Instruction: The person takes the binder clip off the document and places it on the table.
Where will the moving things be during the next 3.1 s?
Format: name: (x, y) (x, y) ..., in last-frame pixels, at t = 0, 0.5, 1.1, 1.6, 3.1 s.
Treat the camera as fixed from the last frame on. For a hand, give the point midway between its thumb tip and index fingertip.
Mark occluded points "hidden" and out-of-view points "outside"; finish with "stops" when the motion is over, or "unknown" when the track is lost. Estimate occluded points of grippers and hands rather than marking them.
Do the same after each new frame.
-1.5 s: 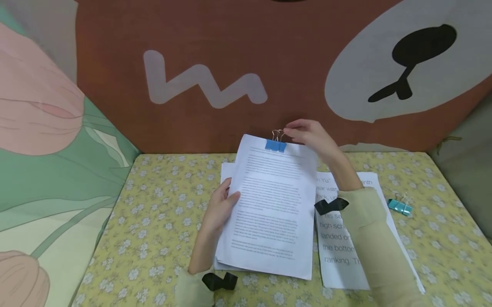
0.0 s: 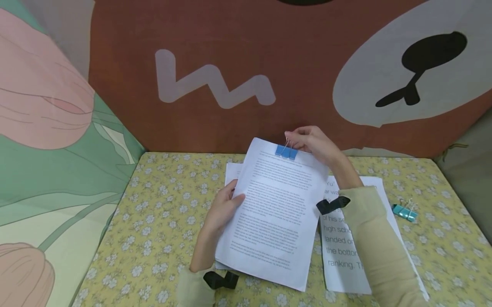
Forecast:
blue binder clip: (287, 151) (295, 142) (305, 143) (281, 156) (214, 198)
white small-print document: (274, 212) (273, 212) (262, 204) (231, 199) (164, 209)
left hand: (248, 186) (247, 187) (235, 184) (203, 183) (137, 194)
right hand: (289, 138) (300, 130) (311, 128) (284, 149) (217, 190)

